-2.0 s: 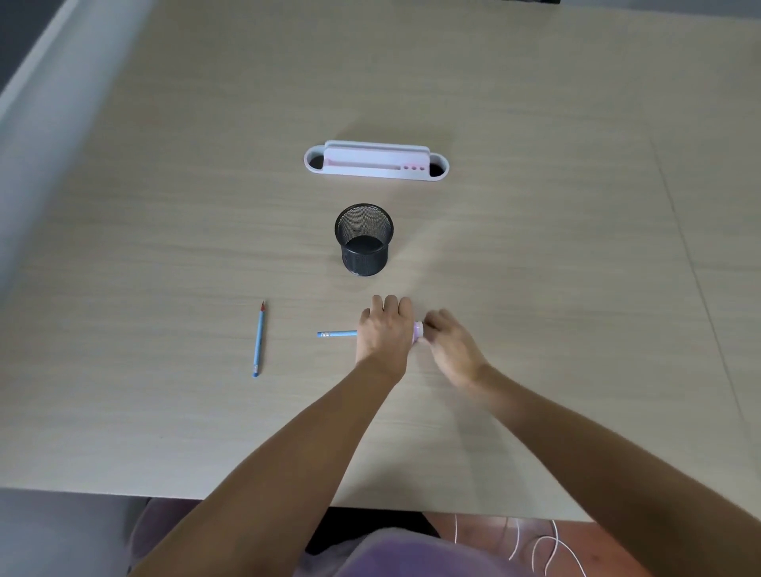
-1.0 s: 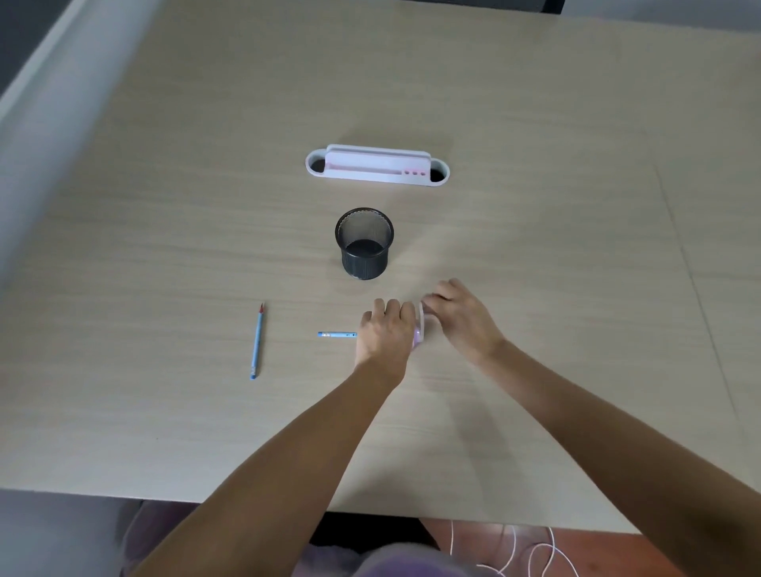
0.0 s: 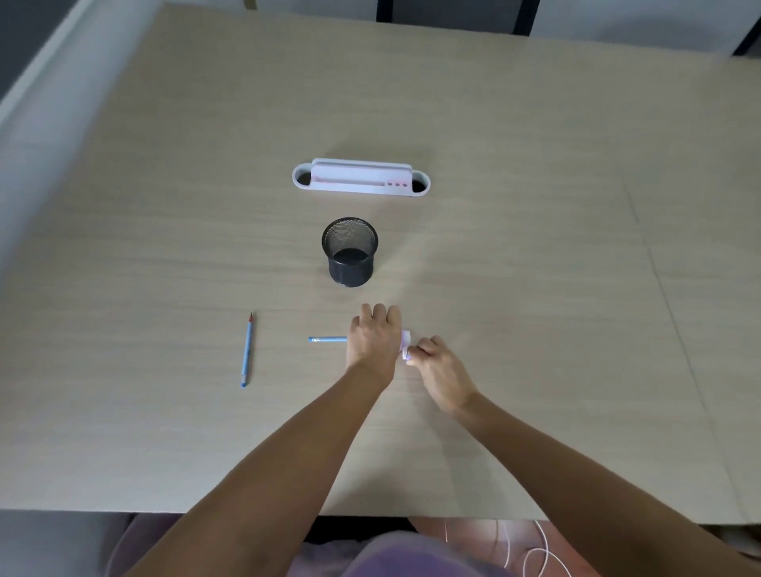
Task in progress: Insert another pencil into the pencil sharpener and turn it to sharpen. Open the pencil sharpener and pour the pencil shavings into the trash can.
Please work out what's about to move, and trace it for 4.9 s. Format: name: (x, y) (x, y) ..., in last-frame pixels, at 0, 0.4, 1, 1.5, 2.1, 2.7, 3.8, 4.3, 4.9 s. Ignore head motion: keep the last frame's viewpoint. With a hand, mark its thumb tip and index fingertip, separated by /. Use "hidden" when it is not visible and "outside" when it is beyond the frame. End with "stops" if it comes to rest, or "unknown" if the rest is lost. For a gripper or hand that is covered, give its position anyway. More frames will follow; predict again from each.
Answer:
blue pencil: (340, 339) (340, 339) (333, 368) (293, 350) (270, 358) stops
purple crank pencil sharpener: (400, 341) (381, 353) (376, 353) (375, 351) (375, 352) (375, 353) (379, 341) stops
pink shavings drawer: hidden hidden hidden hidden hidden hidden (83, 481) outside outside
left hand: (370, 359)/(381, 328) (367, 370)/(379, 302) (350, 357)/(335, 371) (290, 354)/(290, 352) (269, 368)/(265, 364) (354, 390)/(341, 340) (109, 491)/(72, 485) outside outside
right hand: (432, 385)/(413, 380) (389, 371)/(389, 327) (385, 364)/(381, 335) (383, 362)/(381, 331) (383, 363)/(383, 331) (384, 363)/(383, 330) (212, 396)/(201, 344) (74, 539)/(36, 508) (67, 542)/(30, 504)

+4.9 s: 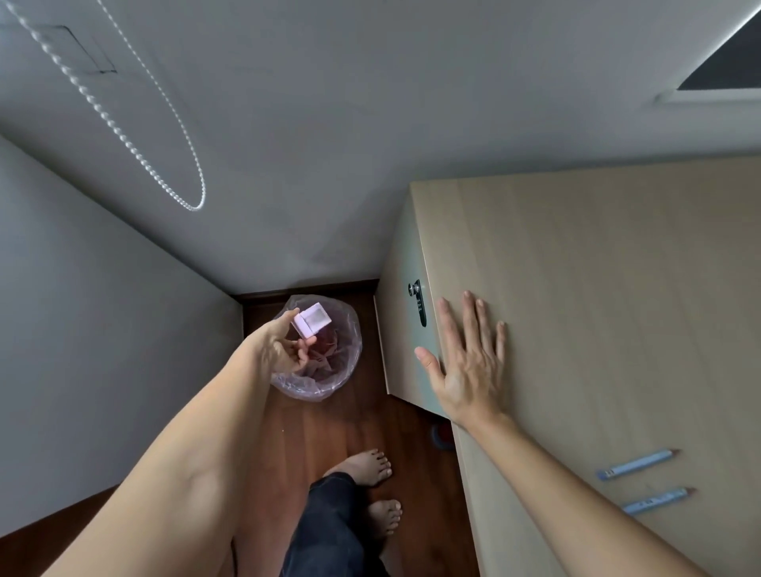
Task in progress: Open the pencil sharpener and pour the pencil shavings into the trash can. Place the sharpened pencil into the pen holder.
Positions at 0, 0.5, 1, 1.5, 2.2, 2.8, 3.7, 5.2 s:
blue pencil: (637, 464) (637, 464) (637, 464) (637, 464) (637, 464) (637, 464) (650, 450) outside
blue pencil: (653, 502) (653, 502) (653, 502) (653, 502) (653, 502) (653, 502) (653, 502) outside
pink shavings drawer: (312, 320) (307, 323) (307, 331) (373, 324) outside outside hidden hidden
left hand: (302, 312)/(309, 340) (300, 317)/(309, 337) (302, 318)/(306, 338) (375, 351)/(359, 325) outside outside (654, 453)/(638, 432) outside
right hand: (423, 346)/(449, 301) (422, 347)/(448, 300) (422, 348)/(448, 301) (520, 425)/(557, 367) outside outside (714, 545)/(706, 556) outside

